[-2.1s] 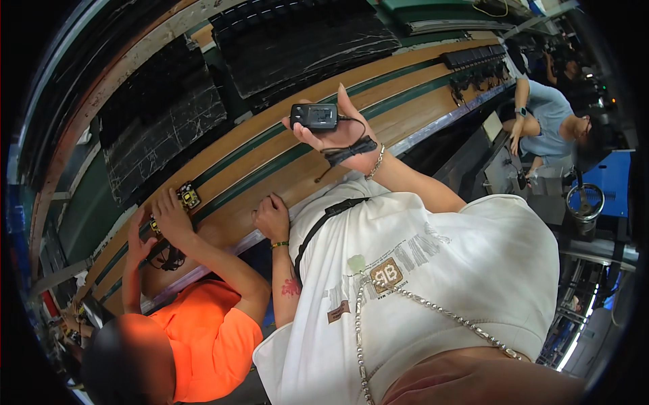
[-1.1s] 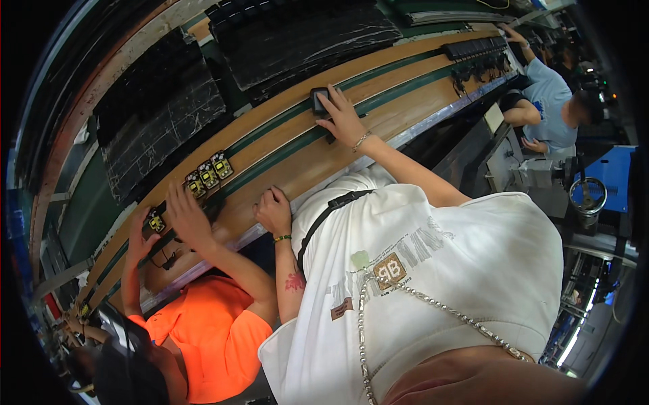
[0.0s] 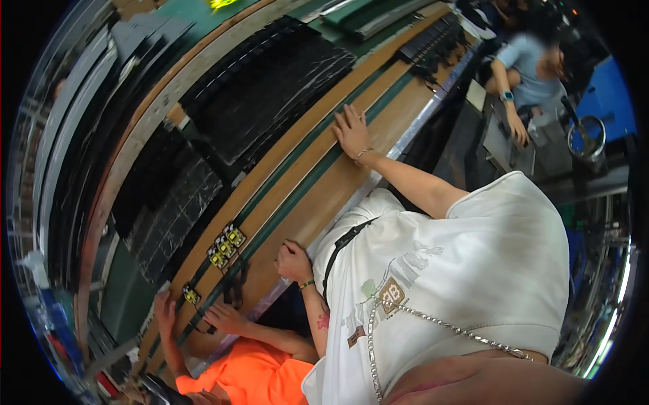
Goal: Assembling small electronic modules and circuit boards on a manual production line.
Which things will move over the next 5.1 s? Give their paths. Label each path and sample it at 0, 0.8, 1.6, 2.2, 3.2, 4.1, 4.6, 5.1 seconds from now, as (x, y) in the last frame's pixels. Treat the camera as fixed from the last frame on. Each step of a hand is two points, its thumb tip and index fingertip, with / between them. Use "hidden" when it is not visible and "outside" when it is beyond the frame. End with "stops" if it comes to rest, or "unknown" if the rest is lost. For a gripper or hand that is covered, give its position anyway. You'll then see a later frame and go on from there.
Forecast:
black plastic adapter cover: hidden hidden (316, 134) (311, 132) (257, 177) stops
open adapter with circuit board: (235, 236) (235, 236) (235, 236) (234, 232) (269, 196) stops
open adapter with circuit board: (226, 247) (226, 247) (226, 247) (224, 242) (255, 206) stops
open adapter with circuit board: (218, 257) (218, 257) (218, 257) (215, 252) (244, 218) stops
left hand: (285, 242)/(288, 250) (320, 174)/(311, 180) (284, 242)/(284, 251) (221, 252)/(209, 254) (279, 219)/(278, 217) (276, 206)/(286, 206) stops
right hand: (335, 126)/(337, 113) (249, 106)/(248, 96) (311, 143)/(306, 123) (309, 143)/(303, 122) (265, 191)/(243, 165) (263, 195)/(238, 173) stops

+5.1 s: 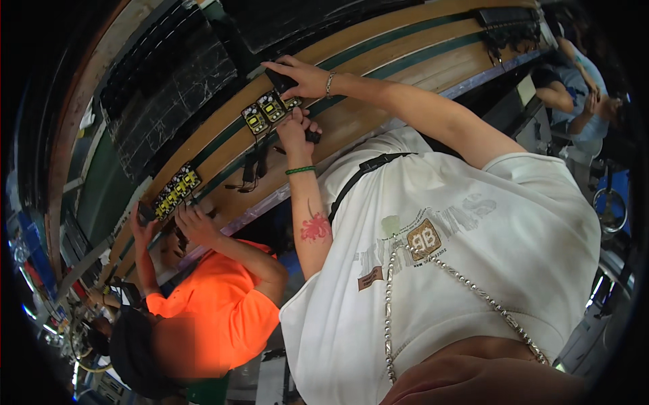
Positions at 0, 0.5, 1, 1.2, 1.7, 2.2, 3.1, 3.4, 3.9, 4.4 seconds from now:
black plastic adapter cover: (281, 78) (283, 98) (282, 99) (284, 98) (278, 99) (302, 84) stops
black plastic adapter cover: hidden hidden hidden hidden hidden hidden hidden (264, 6) (271, 21) (282, 46)
left hand: (293, 109)/(302, 114) (298, 111)/(307, 108) (302, 108)/(310, 106) (305, 109)/(314, 106) (297, 105)/(316, 113) (317, 90)/(335, 106) (286, 134)/(267, 135) (282, 140)/(265, 143) (275, 138)/(267, 138) (282, 133)/(287, 125)
right hand: (287, 97)/(264, 66) (296, 108)/(277, 80) (305, 99)/(293, 80) (310, 98)/(296, 80) (305, 98)/(289, 86) (320, 85)/(316, 78) (246, 11)/(242, 2) (266, 12)/(257, 4) (285, 24)/(269, 12) (292, 48)/(272, 46)

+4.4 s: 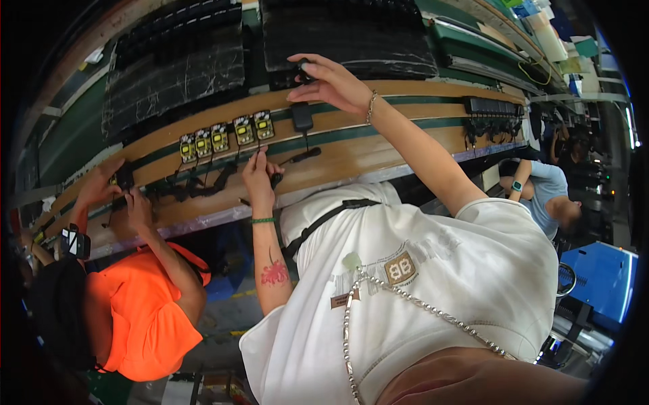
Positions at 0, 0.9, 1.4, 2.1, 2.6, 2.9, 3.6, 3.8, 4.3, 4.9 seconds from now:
black plastic adapter cover: (302, 73) (268, 104) (265, 107) (265, 108) (274, 121) (271, 124) (275, 116) (271, 126) stops
left hand: (260, 154)/(268, 150) (264, 149)/(261, 142) (272, 152)/(280, 153) (278, 142)/(286, 148) (277, 144)/(287, 147) (278, 144)/(288, 143) (278, 139)/(275, 149) (252, 166)/(246, 166) (255, 163)/(255, 163) (254, 154)/(258, 149)
right hand: (309, 78)/(291, 70) (271, 120)/(262, 85) (264, 128)/(255, 92) (266, 128)/(256, 94) (275, 136)/(269, 102) (275, 137)/(270, 109) (284, 125)/(281, 109) (327, 60)/(321, 46) (343, 24)/(344, 4) (259, 107)/(252, 84)

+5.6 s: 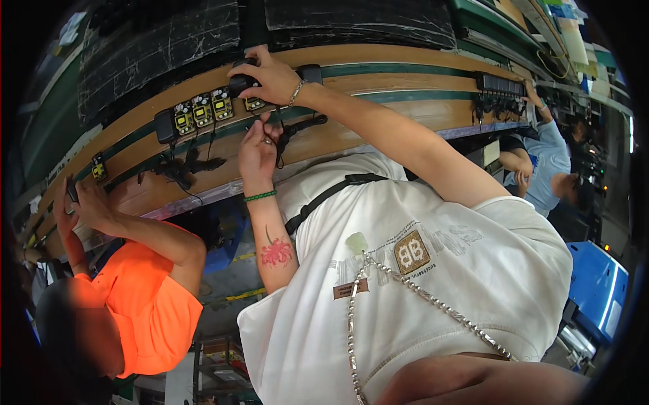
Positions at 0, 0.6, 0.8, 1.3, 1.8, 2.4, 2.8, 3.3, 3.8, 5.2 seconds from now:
black plastic adapter cover: (242, 78) (242, 77) (243, 77) (242, 78) (250, 95) (253, 94) stops
black plastic adapter cover: hidden hidden hidden hidden hidden hidden hidden hidden outside (233, 78)
open adapter with circuit board: (221, 103) (221, 103) (221, 103) (221, 103) (221, 103) (221, 103) (221, 103) (239, 94) (231, 103) (238, 99)
left hand: (257, 120)/(265, 113) (252, 123)/(263, 118) (253, 117)/(261, 115) (255, 111)/(259, 117) (257, 107)/(259, 112) (251, 101)/(250, 123) (216, 146)/(206, 147) (240, 128)/(248, 125) (242, 122)/(240, 115) (245, 113)/(254, 121)
right hand: (244, 93)/(233, 75) (245, 94)/(234, 76) (244, 94)/(233, 76) (245, 93)/(234, 67) (259, 101)/(247, 75) (260, 93)/(261, 88) outside outside (330, 5)/outside (238, 92)/(217, 75)

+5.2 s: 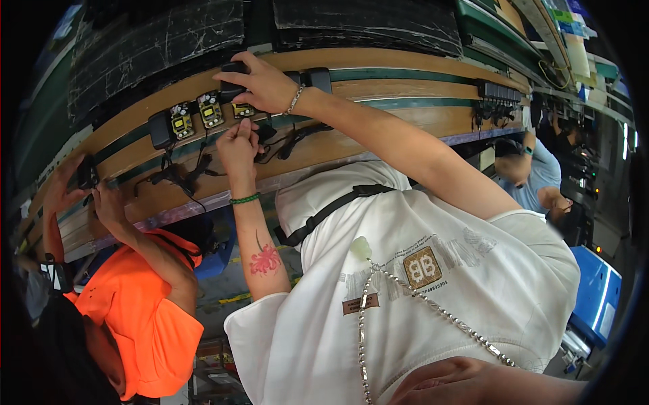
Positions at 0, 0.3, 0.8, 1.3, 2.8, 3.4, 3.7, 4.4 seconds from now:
black plastic adapter cover: (233, 81) (236, 80) (251, 93) (253, 93) (318, 84) (318, 84) (318, 84) hidden
open adapter with circuit board: (211, 110) (211, 110) (211, 110) (211, 110) (299, 87) (292, 90) (291, 90) (292, 95)
open adapter with circuit board: (182, 122) (182, 122) (182, 122) (182, 122) (276, 89) (273, 94) stops
left hand: (246, 119)/(255, 128) (248, 118)/(256, 127) (249, 115)/(257, 122) (250, 113)/(260, 116) (300, 115)/(284, 104) (291, 124)/(278, 116) (287, 123)/(290, 124) (290, 117)/(290, 112)
right hand: (239, 97)/(217, 78) (240, 99)/(220, 75) (255, 111)/(239, 78) (257, 104)/(247, 83) (387, 6)/outside (367, 36)/(363, 12) outside (296, 79)/(284, 61)

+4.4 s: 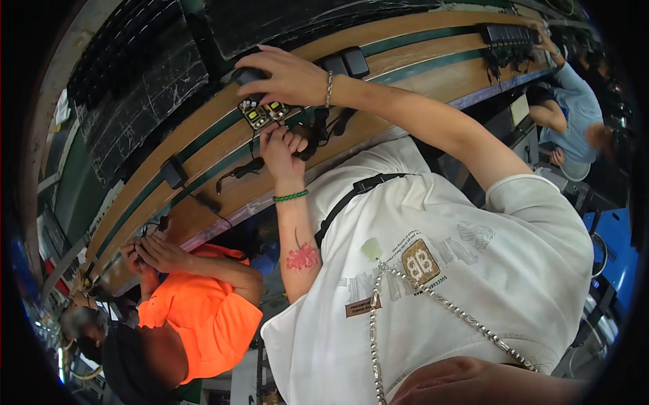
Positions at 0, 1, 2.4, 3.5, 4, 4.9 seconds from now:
black plastic adapter cover: (250, 78) hidden (271, 102) (274, 104) (283, 98) (284, 92)
left hand: (280, 128)/(278, 123) (277, 126)/(291, 128) (282, 122)/(293, 121) (291, 117)/(311, 119) (291, 115)/(304, 116) (294, 112)/(308, 115)

